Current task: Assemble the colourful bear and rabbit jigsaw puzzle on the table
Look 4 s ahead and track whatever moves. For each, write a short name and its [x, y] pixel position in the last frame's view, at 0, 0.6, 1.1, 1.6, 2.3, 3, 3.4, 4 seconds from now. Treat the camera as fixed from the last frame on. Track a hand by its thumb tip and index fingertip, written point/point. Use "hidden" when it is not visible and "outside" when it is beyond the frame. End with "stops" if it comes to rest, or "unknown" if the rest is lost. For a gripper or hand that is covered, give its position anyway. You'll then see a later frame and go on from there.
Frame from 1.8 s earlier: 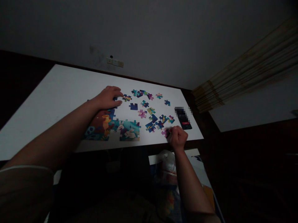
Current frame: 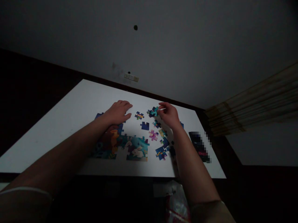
teal jigsaw piece: [155, 112] [169, 124] [169, 125] stops
right hand: [158, 112]/[157, 105] [170, 124]/[167, 121] [168, 122]/[164, 118] [170, 122]/[166, 117] [194, 121]/[194, 116] [195, 121]/[200, 125] [191, 122]/[197, 128] [188, 121]/[194, 128]

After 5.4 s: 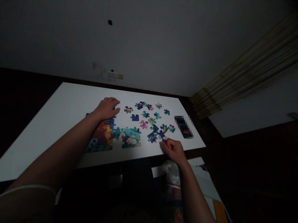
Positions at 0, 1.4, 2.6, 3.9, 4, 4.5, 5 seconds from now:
left hand: [119, 109]/[120, 104] [112, 102]/[116, 99] [114, 103]/[115, 102] [114, 104]/[116, 105] [114, 104]/[115, 105] [115, 104]/[116, 106] [113, 103]/[113, 107]
right hand: [161, 143]/[173, 151] [165, 141]/[173, 150] stops

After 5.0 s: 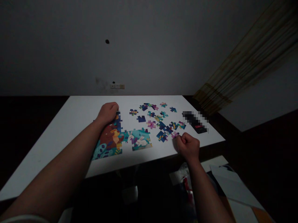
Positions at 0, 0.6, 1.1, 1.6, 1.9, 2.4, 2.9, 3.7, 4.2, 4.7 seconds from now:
left hand: [117, 107]/[117, 111] [117, 109]/[118, 111] [117, 109]/[118, 112] [117, 109]/[119, 112] [118, 110]/[119, 112] [113, 105]/[114, 106] [99, 100]/[95, 101] unknown
right hand: [178, 137]/[186, 146] [177, 136]/[185, 146] [178, 136]/[186, 146] [179, 138]/[186, 147] [191, 138]/[202, 149] [191, 135]/[203, 145] [189, 137]/[200, 144] unknown

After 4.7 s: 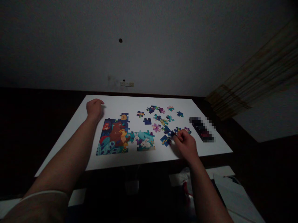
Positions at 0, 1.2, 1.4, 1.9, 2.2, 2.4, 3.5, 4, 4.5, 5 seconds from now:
dark blue jigsaw edge piece: [148, 121] [122, 118] [116, 117] [114, 116] [111, 116] stops
left hand: [104, 103]/[103, 104] [103, 104]/[108, 105] stops
right hand: [174, 137]/[179, 141] [119, 116]/[128, 115] [114, 116]/[121, 113] [115, 116]/[116, 113] [113, 116]/[114, 113] [114, 116]/[113, 115] [180, 126]/[179, 126] [187, 136]/[185, 136] [186, 137]/[183, 136] [183, 137]/[181, 136]

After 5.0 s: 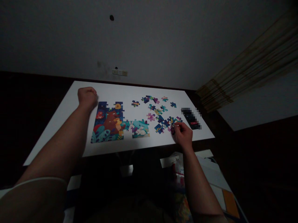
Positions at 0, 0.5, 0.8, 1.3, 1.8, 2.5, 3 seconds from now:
right hand: [175, 126]/[173, 125] [173, 126]/[172, 126] [173, 126]/[172, 125] [174, 125]/[172, 125] [174, 125]/[173, 125] [170, 122]/[173, 119] [168, 120]/[170, 119]

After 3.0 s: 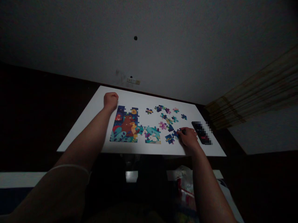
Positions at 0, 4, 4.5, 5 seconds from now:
blue, teal and yellow jigsaw piece: [181, 132] [187, 133] [186, 133] [167, 120]
right hand: [178, 131]/[180, 130] [183, 136]/[184, 132] [183, 137]/[184, 133] unknown

